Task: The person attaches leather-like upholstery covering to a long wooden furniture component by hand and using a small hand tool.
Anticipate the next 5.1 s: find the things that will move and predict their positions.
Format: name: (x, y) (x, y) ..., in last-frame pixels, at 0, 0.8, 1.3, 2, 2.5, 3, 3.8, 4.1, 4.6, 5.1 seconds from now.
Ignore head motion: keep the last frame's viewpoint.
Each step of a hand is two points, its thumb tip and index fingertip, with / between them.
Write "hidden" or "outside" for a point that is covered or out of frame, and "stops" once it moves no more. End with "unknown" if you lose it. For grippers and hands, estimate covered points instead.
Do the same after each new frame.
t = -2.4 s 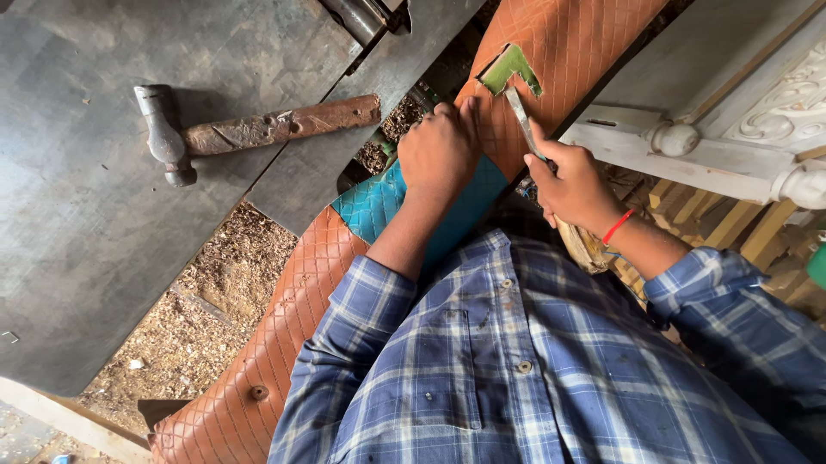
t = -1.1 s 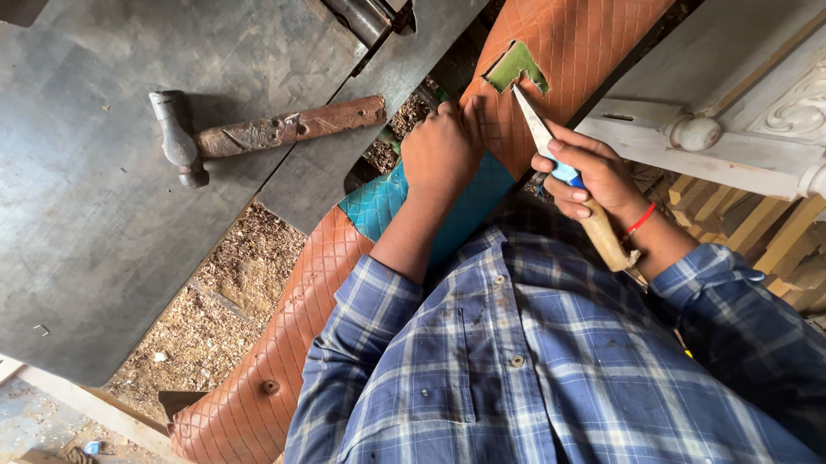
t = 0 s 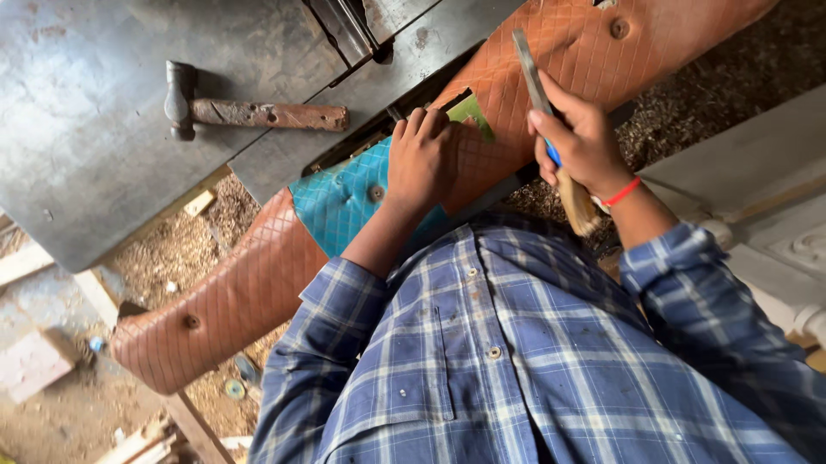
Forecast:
wooden-handled chisel with blue tape: (552, 144) (552, 98) (549, 88) (534, 76) (529, 67) (541, 76) (550, 69) (552, 64) (552, 70) outside
left hand: (452, 148)/(454, 136) (474, 121)/(458, 122) (464, 125)/(451, 112) (457, 118)/(447, 108) (455, 121)/(443, 118) (474, 118)/(465, 121) (466, 104)/(465, 86) (471, 111)/(470, 89) (444, 88)/(437, 67) (364, 109)/(355, 107)
right hand: (534, 122)/(530, 73) (530, 82)/(503, 41) (533, 74)/(509, 54) (513, 64)/(480, 48) (510, 58)/(475, 28) (521, 66)/(489, 39) (531, 53)/(511, 7) (531, 50)/(508, 9) (530, 50)/(511, 9) outside

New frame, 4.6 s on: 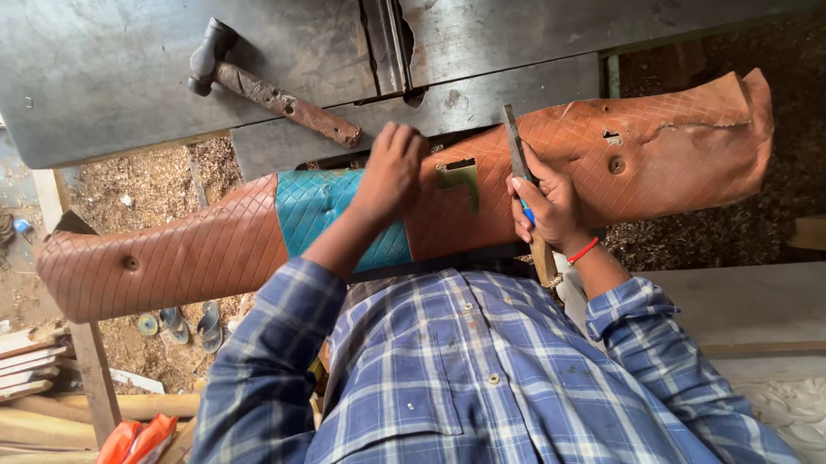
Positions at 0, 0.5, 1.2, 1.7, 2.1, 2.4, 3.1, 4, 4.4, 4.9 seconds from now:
wooden-handled chisel with blue tape: (527, 206) (494, 71) (518, 69) stops
left hand: (428, 176)/(429, 156) (346, 166)/(338, 160) (346, 170)/(332, 163) (347, 177)/(333, 169) (349, 181)/(334, 170) (342, 179)/(326, 174) (350, 178)/(334, 171) (352, 179)/(331, 177) (381, 196)/(367, 182) (442, 195)/(438, 188)
right hand: (515, 181)/(513, 137) (492, 81)/(494, 40) (451, 189)/(453, 182) (451, 194)/(449, 189) (451, 190)/(456, 188) (446, 188)/(451, 185) (455, 196)/(457, 188) (450, 191)/(456, 188) (465, 183)/(467, 174) (459, 182)/(465, 173)

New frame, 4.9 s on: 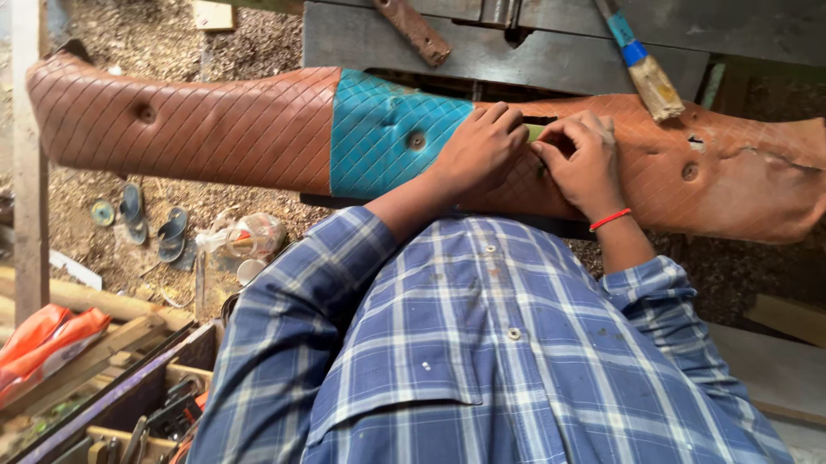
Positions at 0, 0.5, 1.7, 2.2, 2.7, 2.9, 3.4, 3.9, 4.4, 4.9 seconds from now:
wooden-handled chisel with blue tape: (632, 52) (632, 52) (632, 52) (632, 52) (632, 52) (632, 52) (632, 52) (632, 52) (632, 52) (622, 32)
left hand: (516, 151)/(514, 143) (528, 157)/(523, 146) (534, 142)/(525, 131) (530, 148)/(523, 135) (539, 144)/(524, 134) (531, 147)/(522, 139) (531, 143)/(522, 134) (465, 104)/(453, 87) (521, 176)/(523, 143) (513, 162)/(519, 121)
right hand: (536, 145)/(546, 138) (538, 143)/(546, 135) (548, 141)/(554, 135) (545, 144)/(553, 137) (543, 142)/(553, 134) (545, 142)/(555, 135) (544, 143)/(555, 134) (532, 149)/(539, 147) (549, 131)/(546, 127) (600, 58)/(616, 25)

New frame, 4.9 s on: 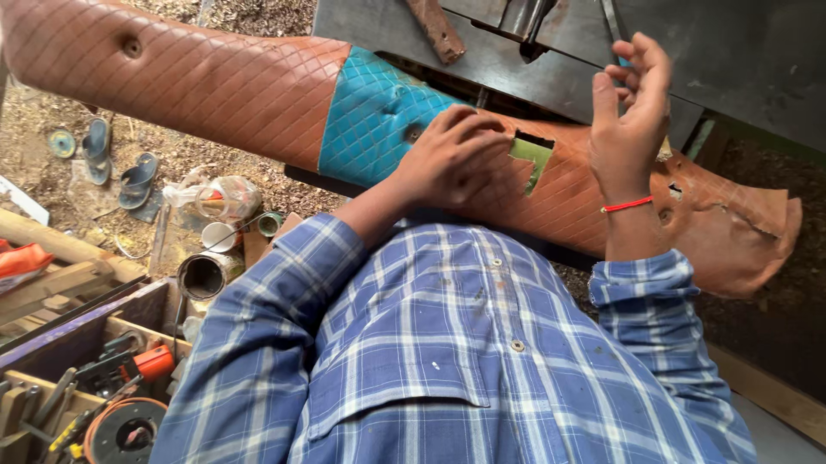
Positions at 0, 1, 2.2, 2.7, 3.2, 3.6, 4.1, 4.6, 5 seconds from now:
wooden-handled chisel with blue tape: (622, 58) (553, 174) (343, 213) (338, 200) (326, 189) (324, 188) (311, 180) (308, 191) (327, 197)
left hand: (490, 174)/(503, 134) (329, 51)/(333, 23) (346, 55)/(352, 44) (347, 53)/(350, 42) (345, 53)/(351, 44) (346, 53)/(350, 45) (346, 54)/(347, 49) (345, 61)/(344, 55) (349, 64)/(345, 59)
right hand: (594, 83)/(616, 52) (513, 148)/(527, 126) (326, 141)/(360, 126) (318, 129)/(352, 116) (308, 112)/(345, 103) (309, 112)/(348, 108) (301, 97)/(332, 95) (306, 121)/(340, 107) (316, 137)/(358, 123)

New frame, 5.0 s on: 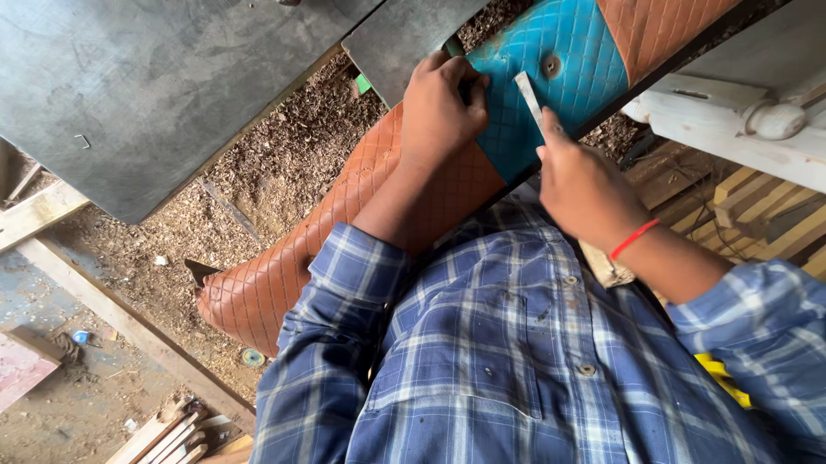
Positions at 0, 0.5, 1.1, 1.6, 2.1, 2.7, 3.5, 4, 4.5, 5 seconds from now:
wooden-handled chisel with blue tape: (568, 180) (558, 185) (537, 165) (581, 172) (577, 167) (562, 172) (557, 170) (557, 175) (577, 176) (570, 171)
left hand: (478, 83)/(470, 85) (474, 105)/(465, 86) (467, 96)/(468, 86) (463, 91)/(468, 78) (470, 91)/(452, 83) (463, 117)/(443, 91) (464, 122)/(444, 85) (465, 127)/(446, 88) stops
right hand: (541, 154)/(543, 107) (527, 156)/(533, 120) (511, 131)/(507, 85) (550, 152)/(546, 107) (540, 145)/(543, 96) (518, 145)/(527, 101) (523, 149)/(529, 104) (528, 154)/(529, 111) (546, 159)/(546, 107) (536, 150)/(538, 102)

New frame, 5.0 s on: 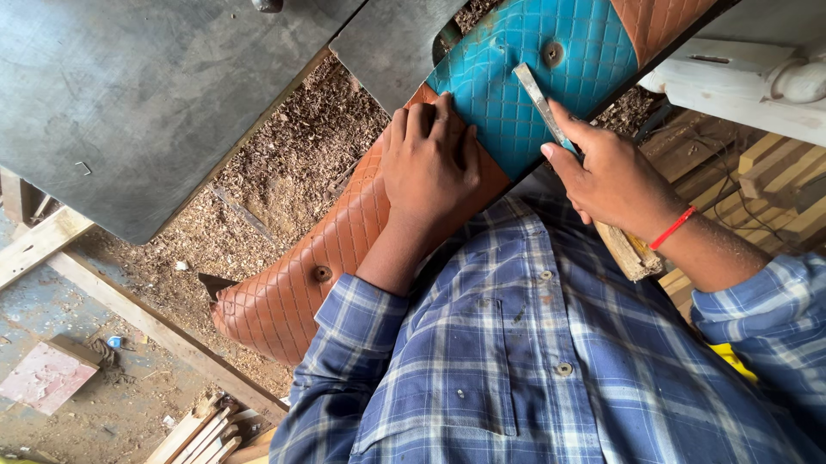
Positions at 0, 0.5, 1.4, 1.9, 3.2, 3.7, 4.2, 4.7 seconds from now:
wooden-handled chisel with blue tape: (583, 174) (578, 176) (574, 176) (607, 171) (631, 59) (612, 54) (596, 14) outside
left hand: (471, 135)/(446, 96) (471, 134)/(447, 95) (470, 134)/(447, 95) (479, 120)/(455, 81) (488, 110)/(474, 108) (481, 107)/(468, 111) (491, 103)/(479, 104) (474, 105)/(461, 104)
right hand: (545, 154)/(546, 101) (539, 156)/(544, 107) (537, 158)/(538, 110) (570, 163)/(575, 108) (566, 37)/outside (547, 39)/outside outside outside

